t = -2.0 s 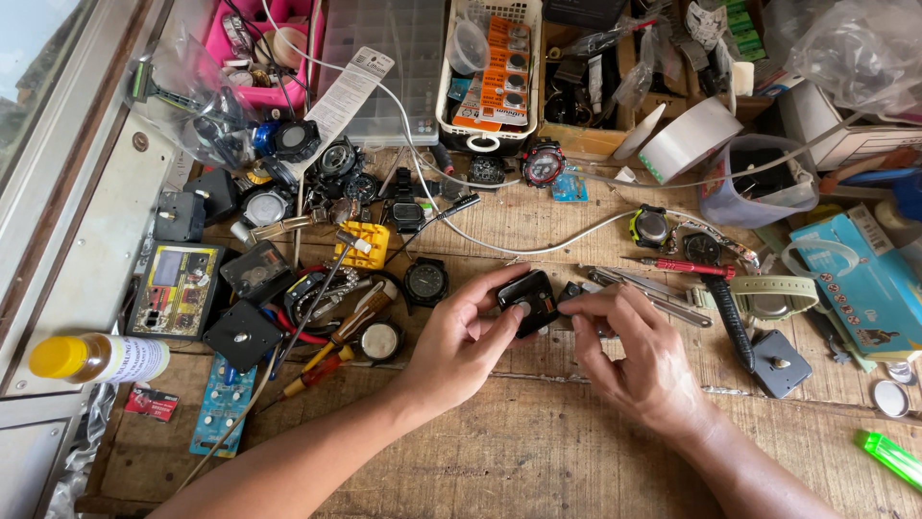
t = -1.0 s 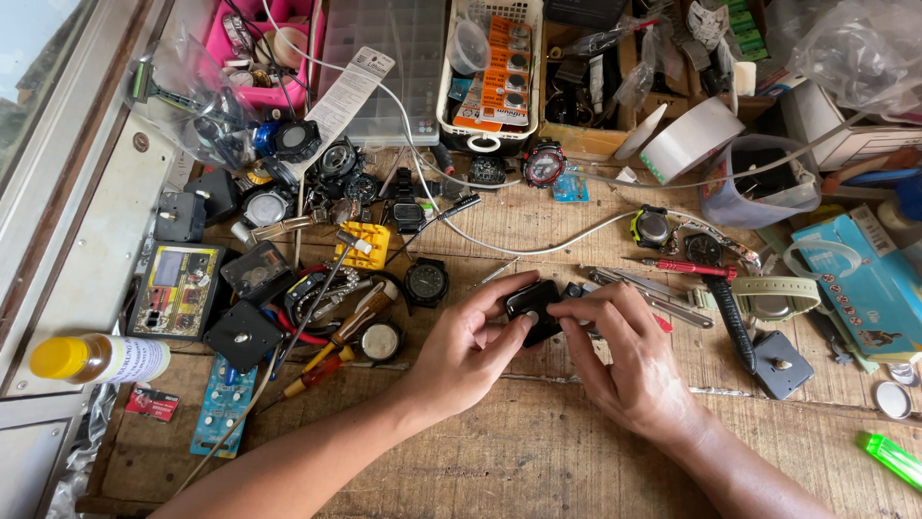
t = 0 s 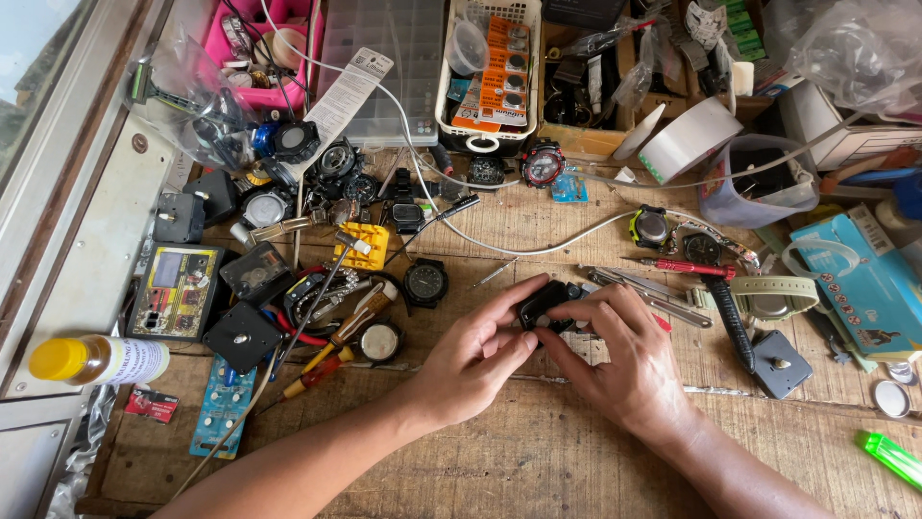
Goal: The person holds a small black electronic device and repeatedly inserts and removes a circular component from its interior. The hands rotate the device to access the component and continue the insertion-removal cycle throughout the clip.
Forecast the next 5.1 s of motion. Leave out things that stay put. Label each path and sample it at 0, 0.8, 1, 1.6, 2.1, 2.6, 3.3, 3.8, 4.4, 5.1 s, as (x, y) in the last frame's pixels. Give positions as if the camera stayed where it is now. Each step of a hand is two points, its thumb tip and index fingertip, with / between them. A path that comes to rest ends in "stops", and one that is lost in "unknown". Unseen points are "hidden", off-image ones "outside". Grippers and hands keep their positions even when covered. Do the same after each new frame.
black clock movement housing: (542, 304) (539, 307) (529, 293) (524, 291) (525, 295) (533, 306) (536, 307) (534, 305) (504, 272) (529, 302)
small white plastic gear: hidden hidden (542, 331) (545, 321) (586, 295) (556, 304) (543, 313) (539, 308) (505, 275) hidden
left hand: (535, 339)/(548, 278) (529, 339)/(544, 277) (516, 327)/(525, 263) (511, 316)/(518, 258) (511, 315)/(520, 260) (524, 329)/(537, 268) (526, 334)/(538, 277) (527, 329)/(538, 270) (492, 300)/(496, 240) (518, 327)/(530, 266)
right hand: (544, 331)/(555, 311) (555, 330)/(567, 308) (564, 328)/(577, 308) (544, 333)/(554, 317) (601, 300)/(579, 266) (565, 313)/(558, 290) (550, 321)/(544, 303) (552, 321)/(546, 305) (551, 332)/(545, 319) (555, 313)/(556, 305)

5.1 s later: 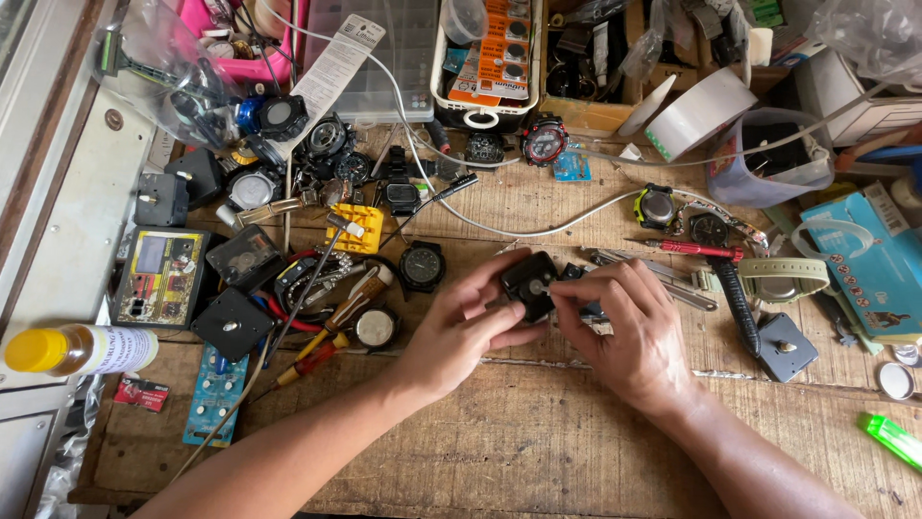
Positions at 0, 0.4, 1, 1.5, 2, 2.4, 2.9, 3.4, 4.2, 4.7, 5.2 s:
round translucent white gear: (537, 287) (538, 294) (533, 293) (520, 283) (515, 279) (516, 282) (523, 286) (524, 287) (526, 289) (529, 292) (531, 295)
right hand: (557, 297)/(558, 288) (543, 298)/(546, 296) (562, 310)/(552, 298) (544, 330)/(550, 314) (538, 321)/(545, 313) (571, 307)/(568, 294) (587, 299)/(581, 287) (585, 288)/(578, 274) (581, 293)/(581, 282) (579, 320)/(575, 313) (586, 338)/(585, 332)

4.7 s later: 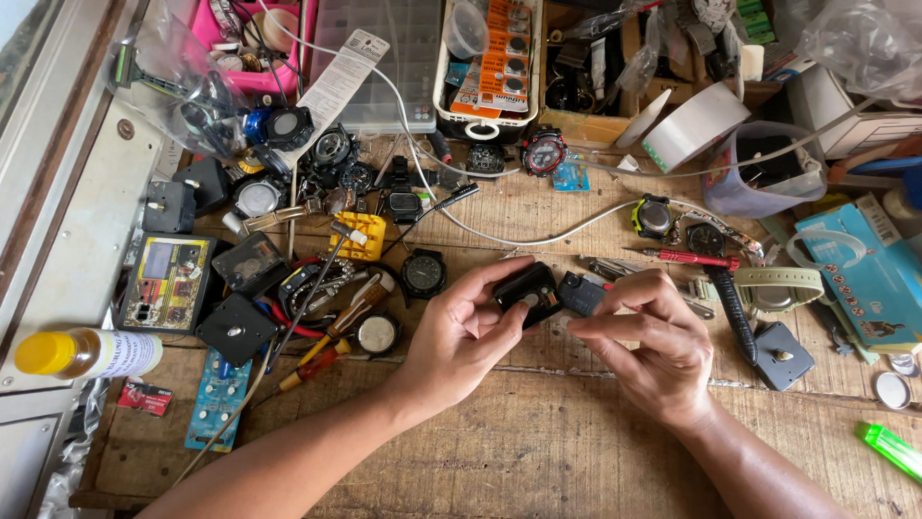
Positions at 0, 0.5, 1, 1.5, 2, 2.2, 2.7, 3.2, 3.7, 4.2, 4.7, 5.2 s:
black clock movement housing: (527, 293) (530, 296) (531, 299) (535, 302) (538, 302) (537, 303) (537, 305) (538, 310) (539, 311) (539, 309) stops
round translucent white gear: (530, 300) (532, 303) (533, 307) (537, 313) (539, 316) (540, 316) (540, 316) (540, 318) (541, 318) (542, 315) stops
left hand: (528, 321)/(530, 265) (530, 323)/(535, 267) (533, 329)/(537, 269) (537, 333)/(548, 274) (536, 336)/(553, 272) (537, 336)/(553, 271) (535, 337)/(548, 277) (544, 333)/(555, 280) (544, 327)/(558, 279) (546, 328)/(557, 278) (543, 330)/(555, 276) (542, 339)/(549, 272)
right hand: (579, 328)/(575, 321) (586, 345)/(584, 340) (576, 317)/(576, 310) (559, 322)/(556, 309) (556, 317)/(557, 304) (555, 318)/(559, 301) (557, 318)/(556, 302) (556, 321)/(553, 309) (559, 317)/(557, 306) (559, 310)/(558, 301) (562, 306)/(561, 295) (570, 300)/(568, 289)

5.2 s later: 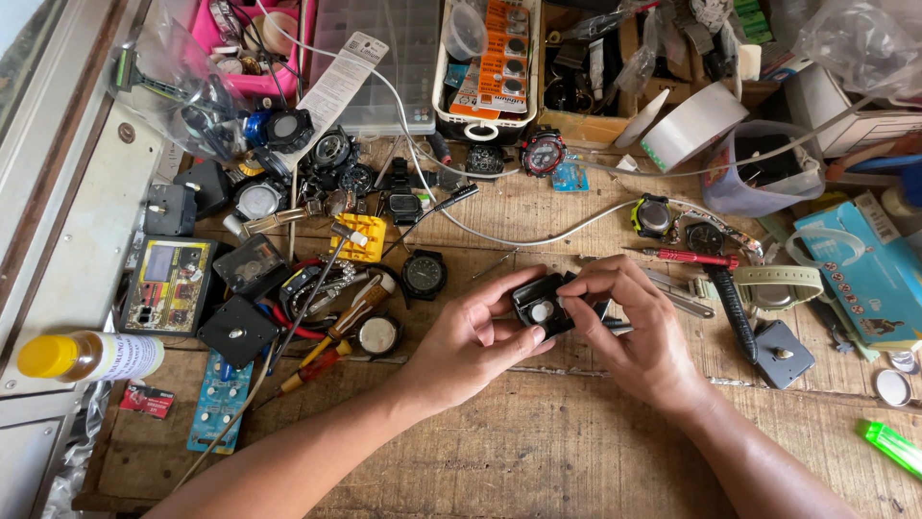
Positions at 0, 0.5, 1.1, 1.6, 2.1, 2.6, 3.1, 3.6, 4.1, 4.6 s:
black square cover: (576, 285) (576, 285) (576, 285) (576, 285) (576, 285) (576, 285) (576, 285) (576, 285) (589, 300) (588, 307)
left hand: (542, 339)/(548, 272) (548, 354)/(547, 271) (553, 354)/(552, 269) (548, 358)/(549, 269) (548, 359)/(551, 271) (544, 353)/(547, 267) (543, 345)/(544, 259) (544, 348)/(545, 261) stops
right hand: (570, 300)/(568, 289) (569, 300)/(564, 291) (566, 303)/(565, 291) (563, 305)/(565, 294) (563, 305)/(562, 298) (566, 307)/(562, 298) (576, 309)/(564, 304) (577, 307)/(559, 299) (582, 317)/(566, 285) (559, 343)/(553, 276)

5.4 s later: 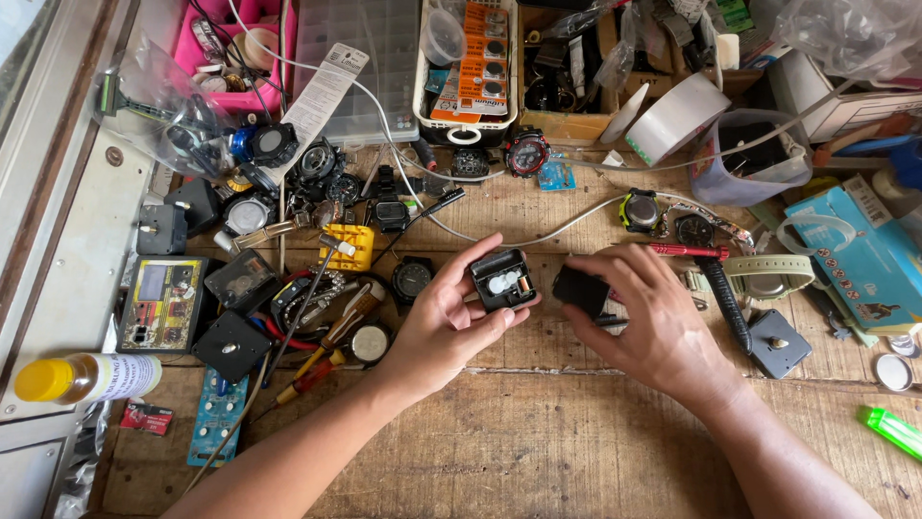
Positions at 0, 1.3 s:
black clock movement housing: (503, 280) (522, 311)
black square cover: (581, 290) (526, 307)
left hand: (511, 321)/(499, 239) (506, 344)/(530, 264)
right hand: (564, 313)/(568, 265) (532, 343)/(522, 303)

